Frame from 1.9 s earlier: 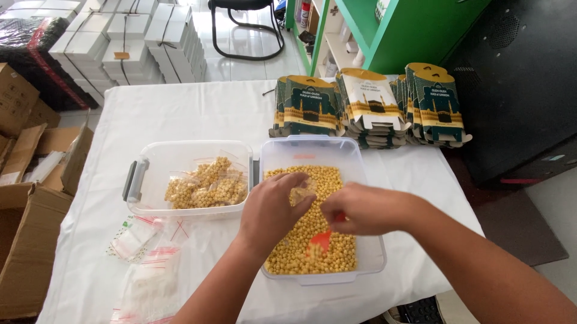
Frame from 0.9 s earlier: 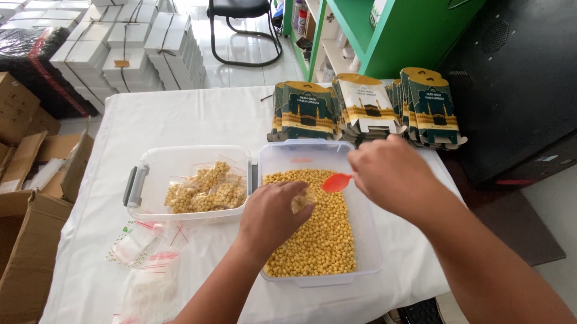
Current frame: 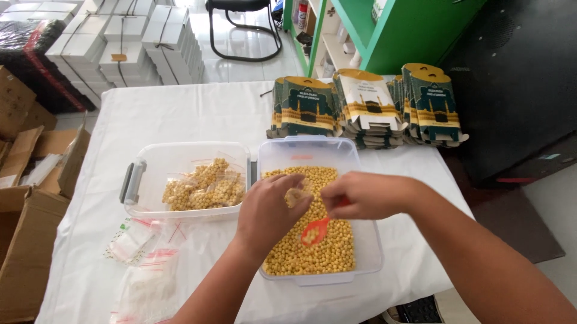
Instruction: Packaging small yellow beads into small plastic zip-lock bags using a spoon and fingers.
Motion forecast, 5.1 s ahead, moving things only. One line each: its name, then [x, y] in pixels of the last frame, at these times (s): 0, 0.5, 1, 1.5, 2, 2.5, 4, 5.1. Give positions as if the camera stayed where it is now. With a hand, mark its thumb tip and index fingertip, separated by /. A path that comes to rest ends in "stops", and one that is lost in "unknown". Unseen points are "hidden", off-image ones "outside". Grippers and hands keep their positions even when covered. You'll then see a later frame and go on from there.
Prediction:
red plastic spoon: [325, 222] [334, 180] [325, 198] [303, 251] [347, 191] [340, 177] [306, 239] [306, 239]
small clear zip-lock bag: [298, 194] [299, 199] [290, 188] [290, 189] [300, 197] [302, 197] [308, 197] [309, 198]
left hand: [310, 198]/[303, 179] [309, 207]/[305, 185] [301, 186]/[297, 172] [304, 187]/[297, 171] [312, 201]/[305, 181] [309, 205]/[305, 185] [302, 193]/[302, 180] [305, 187]/[303, 186]
right hand: [333, 215]/[334, 215] [341, 174]/[351, 181] [342, 187]/[341, 192] [310, 243]/[319, 243] [352, 185]/[358, 195] [348, 166]/[361, 177] [312, 192]/[316, 195] [317, 190]/[314, 192]

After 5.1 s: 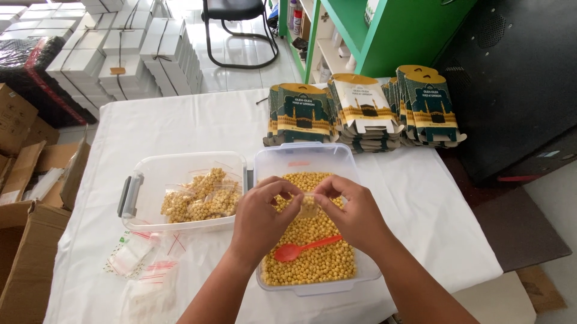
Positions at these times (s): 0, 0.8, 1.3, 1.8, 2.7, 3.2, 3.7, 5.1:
small clear zip-lock bag: hidden hidden hidden hidden outside [191, 258] [312, 199] [308, 195]
left hand: [302, 196]/[301, 194] [301, 199]/[301, 200] [289, 192]/[287, 192] [196, 171]/[193, 157] outside [197, 248]/[197, 247] [308, 194]/[306, 192] [307, 199]/[306, 202]
right hand: [315, 198]/[312, 200] [310, 199]/[311, 203] [312, 194]/[317, 198] [305, 202]/[314, 200] [311, 209]/[320, 215] [306, 213]/[315, 215] [310, 203]/[314, 205] [309, 204]/[315, 207]

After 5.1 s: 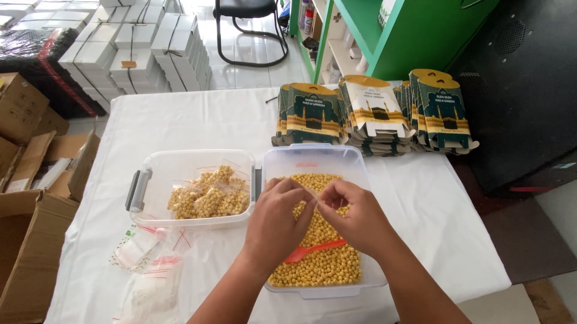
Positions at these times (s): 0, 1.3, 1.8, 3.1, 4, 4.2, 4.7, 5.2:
red plastic spoon: [313, 249] [313, 249] [313, 249] [328, 241] [360, 188] [338, 229] [331, 252] [360, 189]
small clear zip-lock bag: [315, 197] [324, 206] [322, 204] [305, 196] [310, 207] [307, 200] [308, 203] [313, 210]
left hand: [314, 201]/[313, 204] [334, 220]/[331, 191] [320, 210]/[325, 195] [316, 203]/[313, 178] [319, 212]/[318, 191] [315, 206]/[316, 186] [318, 206]/[316, 188] [320, 216]/[317, 192]
right hand: [315, 206]/[321, 210] [317, 204]/[335, 216] [325, 200]/[331, 211] [335, 233]/[332, 239] [368, 183]/[376, 187] [349, 220]/[348, 226] [337, 242]/[337, 247] [372, 185]/[371, 189]

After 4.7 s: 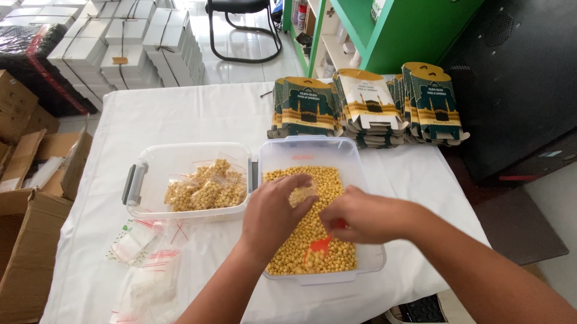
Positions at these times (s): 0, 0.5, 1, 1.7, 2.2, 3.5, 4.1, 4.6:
red plastic spoon: [325, 241] [353, 179] [345, 195] [319, 235] [349, 181] [328, 229] [330, 178] [312, 243]
left hand: [312, 197]/[310, 180] [314, 207]/[311, 184] [312, 201]/[308, 181] [311, 196]/[306, 179] [312, 209]/[312, 185] [312, 199]/[305, 179] [311, 207]/[306, 185] [317, 196]/[302, 181]
right hand: [331, 231]/[331, 236] [364, 175]/[364, 179] [354, 189]/[359, 193] [329, 226]/[333, 231] [358, 174]/[364, 183] [336, 220]/[339, 227] [338, 171]/[350, 174] [300, 245]/[328, 225]

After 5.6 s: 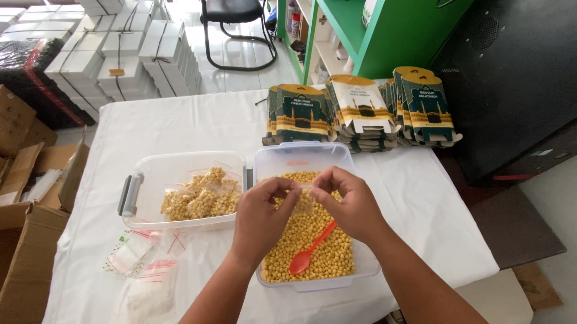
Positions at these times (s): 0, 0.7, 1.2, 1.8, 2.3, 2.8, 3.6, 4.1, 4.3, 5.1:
small clear zip-lock bag: hidden hidden hidden hidden outside [136, 296] [309, 194] [310, 196] [308, 192] [314, 189]
left hand: [299, 190]/[299, 188] [300, 192]/[301, 193] [303, 199]/[304, 198] [159, 215]/[158, 207] outside [135, 294]/[133, 294] [310, 191]/[309, 190] [307, 193]/[310, 193] [309, 191]/[309, 185] [309, 193]/[311, 194]
right hand: [313, 191]/[315, 195] [312, 191]/[314, 195] [305, 197]/[308, 202] [303, 210]/[307, 204] [306, 215]/[309, 212] [302, 215]/[307, 214] [309, 201]/[314, 199] [308, 198]/[311, 203] [311, 199]/[315, 207] [307, 200]/[314, 209]

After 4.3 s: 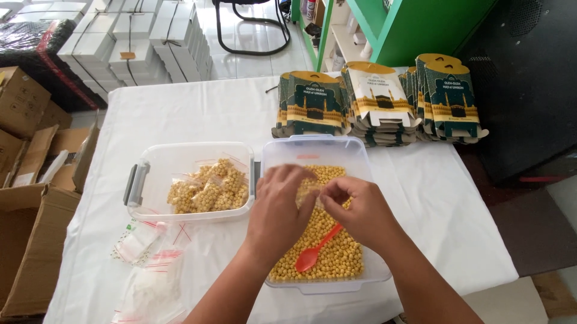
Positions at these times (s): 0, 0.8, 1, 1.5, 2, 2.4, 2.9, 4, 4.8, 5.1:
small clear zip-lock bag: [315, 191] [321, 188] [327, 182] [321, 189] [331, 187] [331, 190] [318, 188] [320, 197] [311, 195] [305, 189]
left hand: [315, 190]/[316, 183] [315, 192]/[318, 193] [318, 195]/[320, 194] [314, 192]/[317, 195] [316, 195]/[318, 191] [316, 198]/[317, 198] [317, 195]/[319, 188] [315, 206]/[323, 188] [322, 203]/[313, 183] [317, 193]/[308, 178]
right hand: [317, 199]/[321, 206] [313, 199]/[320, 209] [312, 199]/[319, 207] [313, 198]/[318, 206] [315, 200]/[327, 190] [313, 207]/[328, 187] [321, 191]/[324, 198] [317, 195]/[324, 203] [348, 190]/[337, 189] [329, 231]/[326, 237]

